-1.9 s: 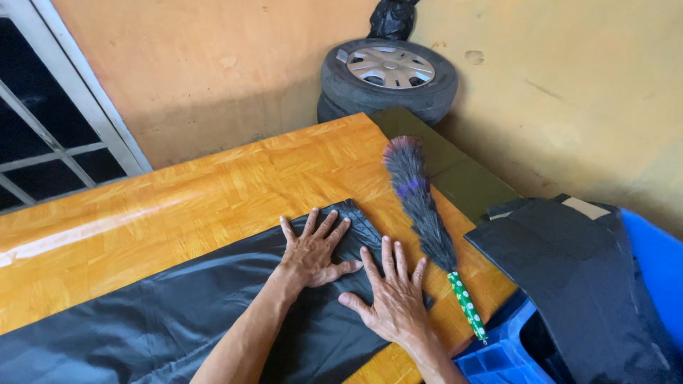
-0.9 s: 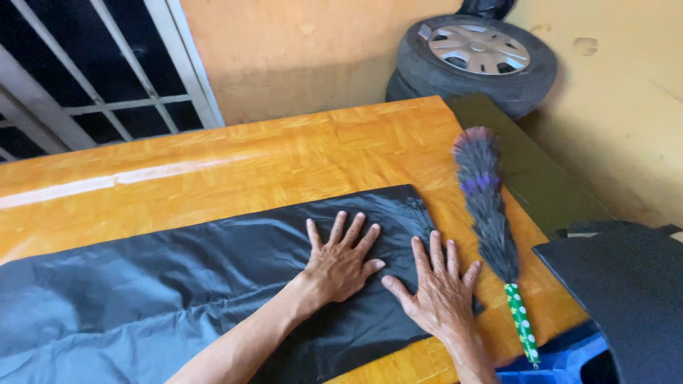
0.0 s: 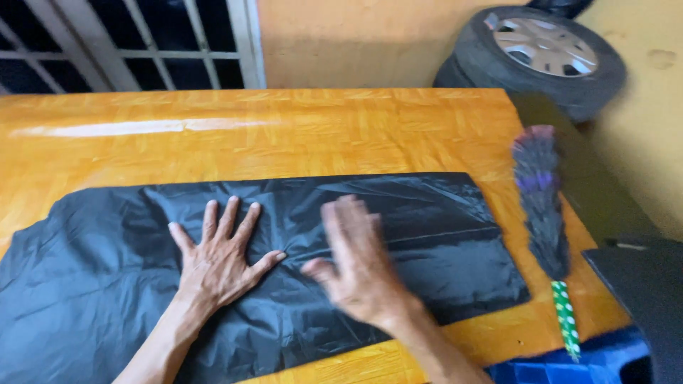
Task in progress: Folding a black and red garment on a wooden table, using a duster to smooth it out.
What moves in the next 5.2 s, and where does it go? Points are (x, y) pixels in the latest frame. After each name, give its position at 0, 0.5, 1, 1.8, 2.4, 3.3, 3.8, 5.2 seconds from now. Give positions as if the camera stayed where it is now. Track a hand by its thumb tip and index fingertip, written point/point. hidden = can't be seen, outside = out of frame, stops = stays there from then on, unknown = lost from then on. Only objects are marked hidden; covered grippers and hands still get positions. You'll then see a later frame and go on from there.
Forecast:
black and red garment: (256, 275) (256, 275) (256, 275) (256, 275) (256, 275) (272, 266) (260, 268) (260, 268)
left hand: (280, 256)/(257, 206) (282, 252)/(258, 203) (283, 259)/(255, 206) (229, 233)/(212, 207) (140, 199)/(89, 190) (83, 182)/(65, 169) (160, 225)/(117, 205) outside
right hand: (313, 270)/(336, 211) (401, 247)/(430, 214) (297, 327)/(313, 268) (228, 212)/(238, 193) (207, 231)/(234, 196) (194, 237)/(231, 194) stops

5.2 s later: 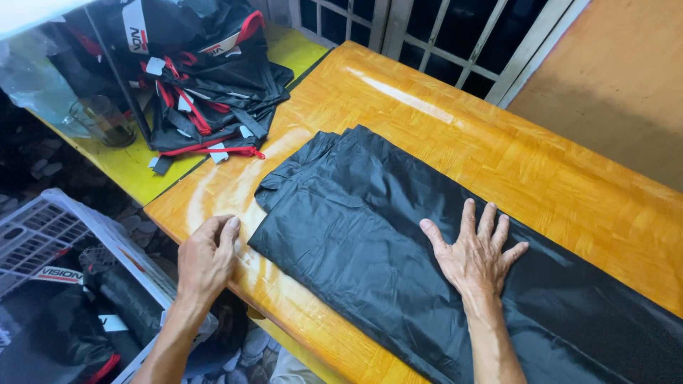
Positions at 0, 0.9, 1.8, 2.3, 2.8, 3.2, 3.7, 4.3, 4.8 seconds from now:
left hand: (239, 219)/(239, 216) (261, 235)/(261, 209) (355, 239)/(320, 191) (381, 216)/(356, 178) (409, 183)/(387, 150) (423, 179)/(402, 145) (478, 232)/(473, 202) (484, 258)/(472, 197) (482, 274)/(473, 196)
right hand: (428, 219)/(469, 205) (427, 221)/(470, 205) (427, 220)/(469, 206) (426, 220)/(469, 204) (429, 220)/(471, 205) (430, 220)/(472, 204) (440, 233)/(476, 206) (526, 265)/(560, 251) (612, 304)/(672, 309)

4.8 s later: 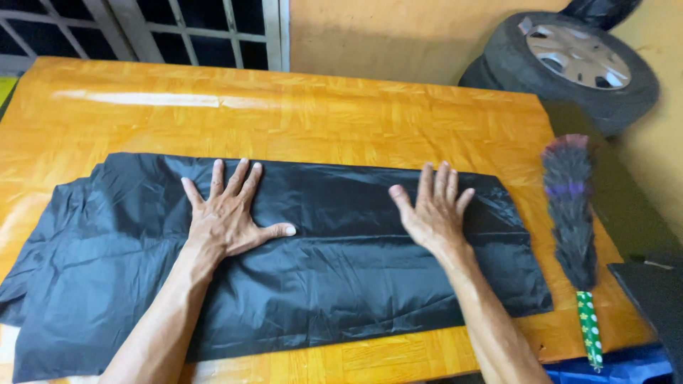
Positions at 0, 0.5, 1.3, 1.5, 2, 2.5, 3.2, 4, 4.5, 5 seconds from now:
black and red garment: (283, 254) (283, 254) (283, 254) (283, 254) (283, 254) (283, 254) (283, 254) (313, 249) (312, 250) (304, 244)
left hand: (299, 228)/(260, 165) (298, 240)/(262, 164) (293, 242)/(258, 166) (293, 239)/(260, 165) (296, 240)/(259, 164) (290, 234)/(249, 166) (173, 249)/(119, 209) (231, 347)/(246, 312) (249, 323)/(240, 324) (235, 313)/(232, 316)
right hand: (393, 190)/(427, 169) (336, 263)/(363, 218) (315, 379)/(316, 308) (352, 365)/(358, 316) (441, 310)/(477, 267) (297, 241)/(303, 203) (298, 241)/(302, 204) (298, 242)/(304, 205) (297, 242)/(305, 205) (291, 260)/(305, 204)

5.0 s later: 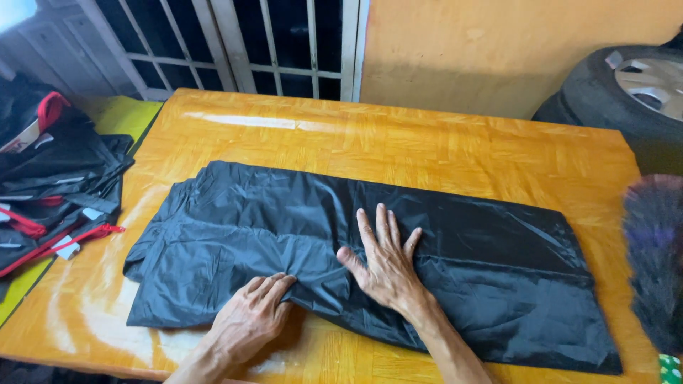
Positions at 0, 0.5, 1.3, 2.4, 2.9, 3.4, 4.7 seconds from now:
black and red garment: (352, 254) (360, 257) (359, 251) (371, 235) (356, 248) (339, 245) (385, 228)
left hand: (286, 301)/(283, 305) (288, 306)/(290, 310) (310, 172)/(313, 173) (192, 244)/(178, 227) (179, 261)/(158, 262) (209, 251)/(200, 230) (394, 252)/(399, 207)
right hand: (338, 262)/(357, 217) (425, 300)/(415, 288) (429, 192)/(424, 194) (479, 250)/(507, 225) (335, 268)/(342, 223) (325, 266)/(338, 218) (580, 230)/(576, 221)

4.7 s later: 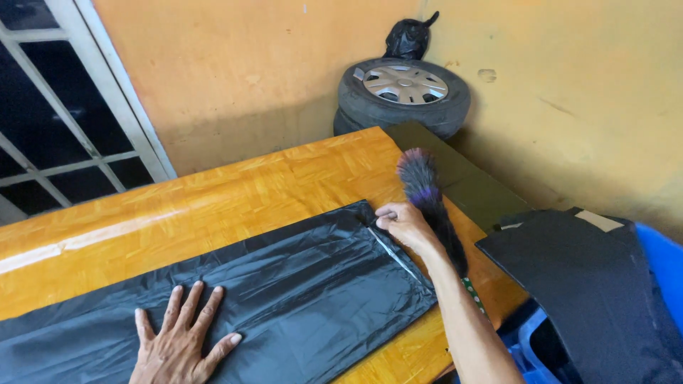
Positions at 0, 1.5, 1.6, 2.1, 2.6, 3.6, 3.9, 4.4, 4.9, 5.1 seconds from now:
black and red garment: (219, 315) (228, 297) (228, 298) (232, 297) (208, 352) (207, 357) (201, 367) (201, 374) (223, 337) (225, 339)
left hand: (238, 337)/(220, 287) (238, 336)/(217, 286) (237, 337)/(217, 286) (238, 337)/(219, 285) (153, 302)/(145, 286) (153, 315)/(133, 309) outside/(13, 365) outside outside outside
right hand: (378, 222)/(373, 215) (364, 231)/(359, 217) (363, 228)/(358, 217) (298, 275)/(293, 239) (305, 286)/(303, 248) (196, 375)/(180, 323) (191, 379)/(180, 325) outside/(178, 329) (209, 355)/(200, 301) (146, 354)/(156, 298)

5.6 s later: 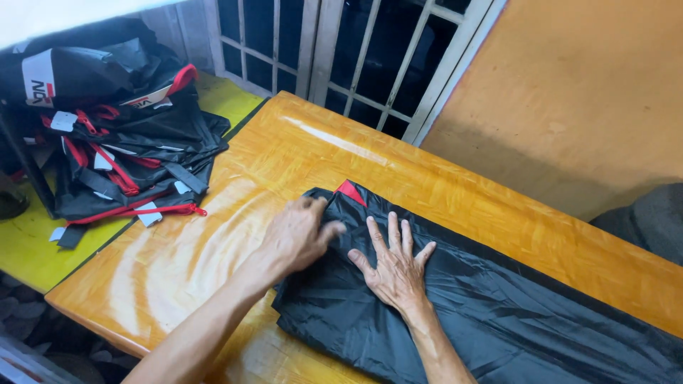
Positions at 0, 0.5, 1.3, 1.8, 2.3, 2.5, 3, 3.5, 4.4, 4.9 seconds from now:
black and red garment: (459, 325) (449, 299) (442, 317) (470, 328) (465, 331) (459, 320) (449, 303) (450, 303) (444, 293) (448, 297)
left hand: (339, 232)/(326, 206) (323, 190)/(324, 176) (341, 229)/(345, 208) (306, 238)/(346, 222) (322, 202)/(316, 202) (314, 198)/(295, 193) (325, 197)/(322, 187) (332, 201)/(336, 188) (349, 193)/(344, 194) (354, 204)/(355, 200)
right hand: (352, 250)/(369, 219) (347, 253)/(374, 211) (467, 266)/(459, 244) (533, 339)/(527, 329) (446, 321)/(443, 293) (359, 256)/(369, 224) (350, 255)/(347, 239) (364, 251)/(383, 217) (356, 253)/(369, 229) (360, 250)/(382, 220)

